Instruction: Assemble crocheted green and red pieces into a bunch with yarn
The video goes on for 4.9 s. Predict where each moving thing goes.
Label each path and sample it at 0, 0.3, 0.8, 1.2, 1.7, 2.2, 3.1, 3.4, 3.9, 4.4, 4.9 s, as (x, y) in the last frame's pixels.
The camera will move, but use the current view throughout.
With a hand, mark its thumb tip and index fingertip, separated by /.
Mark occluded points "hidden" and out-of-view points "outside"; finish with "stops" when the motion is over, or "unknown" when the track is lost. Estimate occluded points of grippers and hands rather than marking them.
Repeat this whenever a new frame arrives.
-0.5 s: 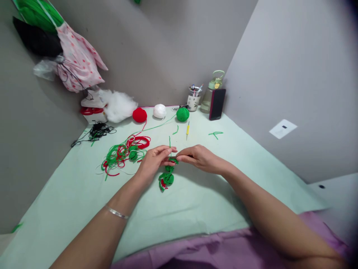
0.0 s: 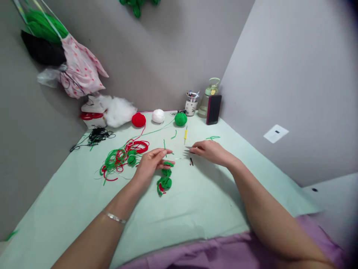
orange thread snips: (193, 150) (207, 153) stops
long green yarn strand: (165, 152) (170, 159) (141, 149) (127, 143) (141, 149) (165, 153) (172, 152) (168, 152) (174, 152) stops
short green yarn scrap: (164, 143) (181, 138) (211, 129) stops
thin metal yarn needle: hidden hidden hidden hidden (177, 149) (170, 157) (174, 151) (171, 154) (176, 149) (174, 153) (174, 152)
left hand: (170, 150)/(172, 154) (177, 159)/(179, 163) (154, 147)/(155, 148) (128, 140)/(130, 141) (142, 148)/(145, 150) (167, 151)/(165, 152) (172, 151)/(175, 163) (169, 148)/(173, 151) (173, 158)/(179, 151) (171, 157)/(176, 144) (173, 158)/(177, 146)
right hand: (191, 148)/(192, 150) (180, 156)/(170, 154) (188, 150)/(186, 152) (184, 156)/(181, 158) (179, 150)/(177, 151) (172, 160)/(171, 162) (177, 152)/(176, 156) (175, 157)/(174, 159) (178, 149)/(178, 149) (176, 153)/(173, 157) (176, 154)/(175, 158)

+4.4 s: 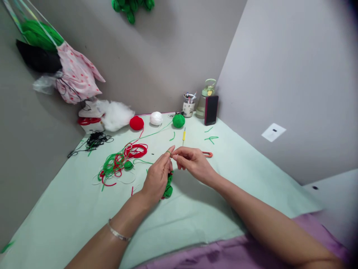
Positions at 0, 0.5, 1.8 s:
left hand: (169, 160)/(173, 147) (171, 160)/(175, 148) (173, 162)/(177, 155)

